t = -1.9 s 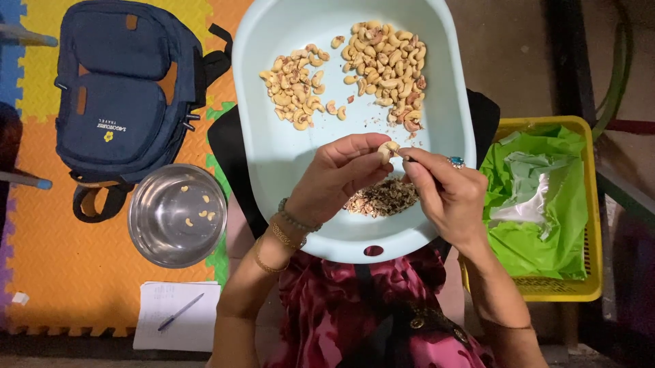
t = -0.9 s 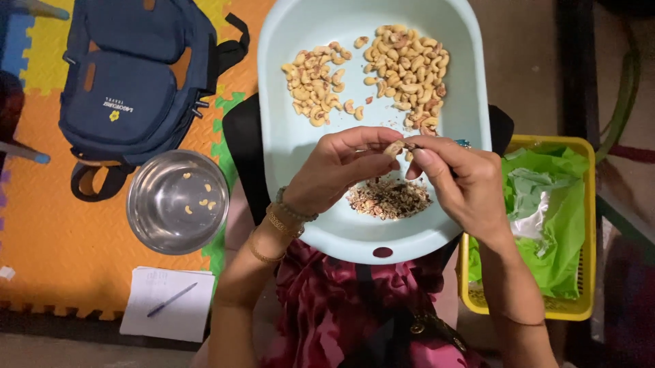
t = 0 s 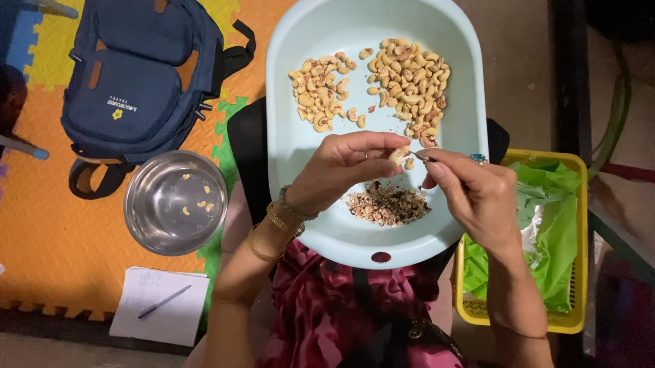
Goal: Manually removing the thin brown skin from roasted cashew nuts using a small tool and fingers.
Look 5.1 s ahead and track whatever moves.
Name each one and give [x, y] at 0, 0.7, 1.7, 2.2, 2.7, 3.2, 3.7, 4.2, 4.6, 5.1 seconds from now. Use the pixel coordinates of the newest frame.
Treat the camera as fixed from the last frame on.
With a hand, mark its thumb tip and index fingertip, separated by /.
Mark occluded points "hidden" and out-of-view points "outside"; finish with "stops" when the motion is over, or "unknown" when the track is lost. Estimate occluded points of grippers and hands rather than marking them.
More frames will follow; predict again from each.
small peeling knife: [429, 159] [432, 163] [433, 165] [422, 171] [424, 168] [420, 171] [417, 169] [414, 173] [415, 169] [438, 179]
cashew nut: [399, 154] [401, 155] [402, 158] [403, 158] [402, 162] [403, 159] [399, 160] [396, 162] [394, 164] [268, 154]
left hand: [386, 169]/[400, 143] [390, 170]/[402, 145] [395, 171]/[407, 144] [398, 176]/[406, 148] [399, 181]/[405, 155] [400, 175]/[404, 148] [396, 178]/[402, 154] [387, 173]/[397, 152] [385, 173]/[395, 155] [272, 165]/[263, 140]
right hand: [431, 160]/[419, 156] [434, 165]/[421, 160] [432, 169]/[422, 160] [425, 174]/[420, 163] [423, 164]/[422, 155] [420, 172]/[418, 163] [418, 167]/[416, 157] [414, 174]/[412, 163] [418, 167]/[415, 160] [434, 180]/[434, 173]

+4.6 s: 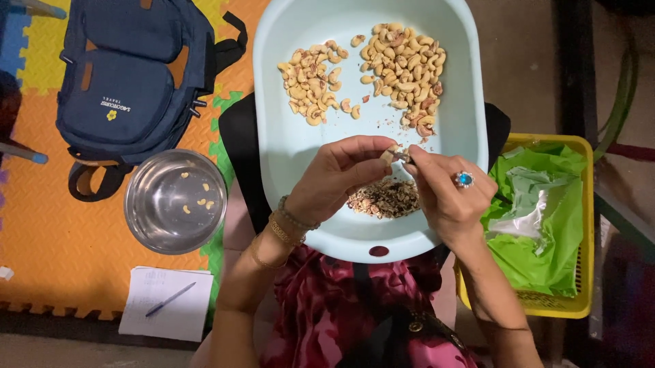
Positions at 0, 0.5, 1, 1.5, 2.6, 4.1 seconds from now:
small peeling knife: [410, 159] [436, 167] [438, 169] [436, 168] [446, 135] [438, 164]
cashew nut: [390, 154] [259, 150] [177, 190] [209, 184] stops
cashew nut: [355, 111] [355, 111] [355, 111] [355, 111] [378, 127] [416, 147]
left hand: [379, 165]/[390, 145] [263, 161]/[252, 136] [179, 194]/[170, 186] [324, 116]/[326, 103] [374, 148]/[388, 117] [412, 168]/[420, 135]
right hand: [413, 157]/[410, 150] [431, 169]/[431, 162] [435, 172]/[438, 163] [434, 172]/[435, 160] [447, 143]/[446, 127] [440, 165]/[431, 154]

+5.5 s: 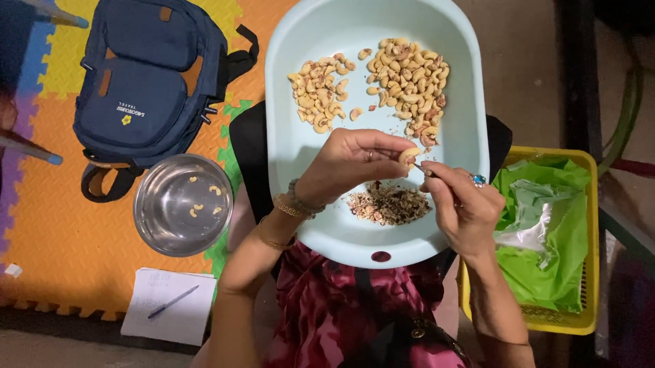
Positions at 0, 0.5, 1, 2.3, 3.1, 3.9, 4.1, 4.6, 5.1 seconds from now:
small peeling knife: [429, 173] [425, 176] [423, 175] [408, 173] [422, 168] [422, 169] [422, 169] [421, 172] [428, 172]
cashew nut: [408, 155] [410, 160] [406, 157] [395, 160] stops
left hand: [400, 172]/[410, 149] [405, 180]/[416, 150] [405, 178]/[413, 148] [391, 179]/[397, 152] [390, 177]/[398, 150] [394, 176]/[404, 153] stops
right hand: [432, 174]/[423, 162] [425, 176]/[414, 168] [426, 176]/[415, 169] [410, 171]/[406, 162] [423, 166]/[413, 159] [428, 167]/[415, 163] [426, 168]/[415, 165] [421, 171]/[409, 170] [426, 171]/[415, 167]

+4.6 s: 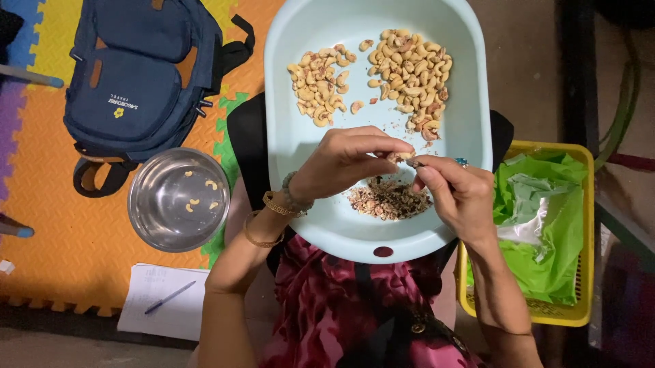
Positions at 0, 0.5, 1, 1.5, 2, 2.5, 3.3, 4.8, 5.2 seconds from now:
small peeling knife: [420, 166] [427, 166] [427, 165] [419, 170] [421, 168] [421, 165] [418, 167] [407, 163] [406, 160]
cashew nut: [401, 156] [398, 153] [402, 156] [405, 154] [408, 153] [405, 155] [399, 147] [385, 144] [386, 143]
left hand: [394, 169]/[407, 148] [395, 173]/[404, 144] [400, 177]/[408, 147] [401, 173]/[409, 143] [400, 170]/[411, 140] [394, 176]/[405, 148] [387, 157]/[397, 139] [381, 158]/[382, 136] [379, 157]/[383, 137]
right hand: [421, 165]/[408, 164] [426, 165]/[415, 161] [429, 164]/[419, 158] [424, 171]/[418, 163] [425, 168]/[420, 160] [421, 164]/[416, 155] [423, 169]/[419, 160] [406, 163]/[404, 154] [409, 161]/[406, 152]

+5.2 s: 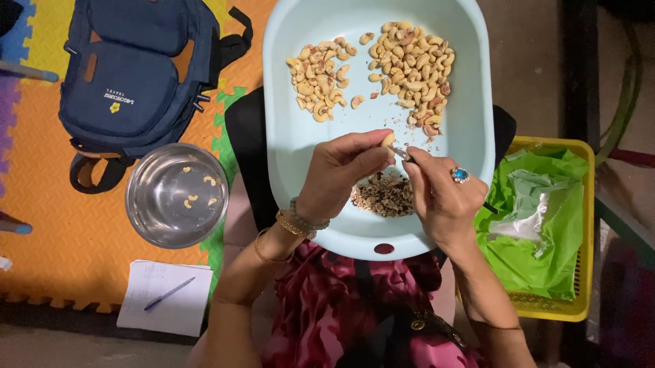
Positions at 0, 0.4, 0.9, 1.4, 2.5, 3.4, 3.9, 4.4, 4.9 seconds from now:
small peeling knife: [408, 157] [411, 159] [423, 157] [413, 165] [416, 167] [420, 166] [416, 171] [414, 168] [423, 164]
cashew nut: [388, 140] [392, 140] [391, 146] [395, 149] [401, 155] [401, 160] [399, 156] stops
left hand: [380, 154]/[384, 133] [387, 154]/[390, 133] [380, 155]/[390, 136] [388, 161]/[397, 133] [395, 177]/[403, 151] [397, 178]/[406, 145] [395, 173]/[402, 143] [393, 175]/[400, 146] [392, 178]/[401, 151]
right hand: [411, 159]/[408, 150] [410, 160]/[407, 151] [425, 159]/[424, 151] [414, 165]/[406, 157] [420, 169]/[418, 161] [423, 167]/[415, 161] [421, 172]/[414, 164] [418, 168]/[415, 159] [427, 166]/[420, 156]

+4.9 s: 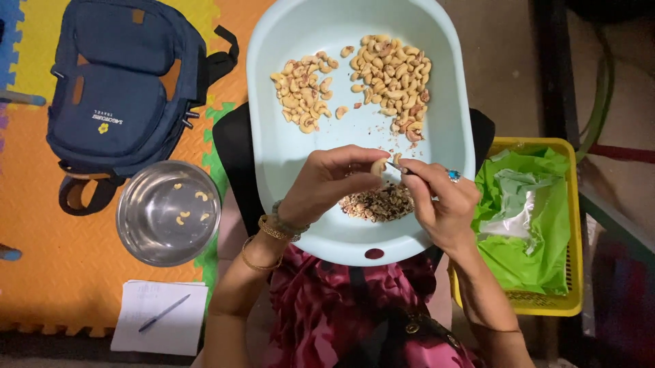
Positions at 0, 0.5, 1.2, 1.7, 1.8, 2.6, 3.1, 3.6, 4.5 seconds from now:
small peeling knife: [405, 171] [407, 176] [405, 180] [399, 177] [399, 176] [414, 174] [429, 166] [426, 157] [410, 154]
cashew nut: [379, 167] [381, 169] [387, 164] [385, 166] [384, 166] [373, 162] [224, 145] [212, 128] [390, 157]
left hand: [376, 186]/[384, 160] [378, 181]/[386, 153] [383, 177]/[391, 147] [378, 181]/[387, 151] [378, 182]/[388, 153] [365, 175]/[380, 151] [221, 147]/[230, 138] [202, 141]/[219, 119] [377, 168]/[387, 141]
right hand: [409, 172]/[403, 163] [409, 174]/[399, 166] [408, 181]/[399, 174] [401, 176]/[398, 166] [403, 176]/[399, 167] [417, 176]/[408, 163] [431, 168]/[429, 157] [430, 160]/[429, 150] [393, 160]/[398, 138]

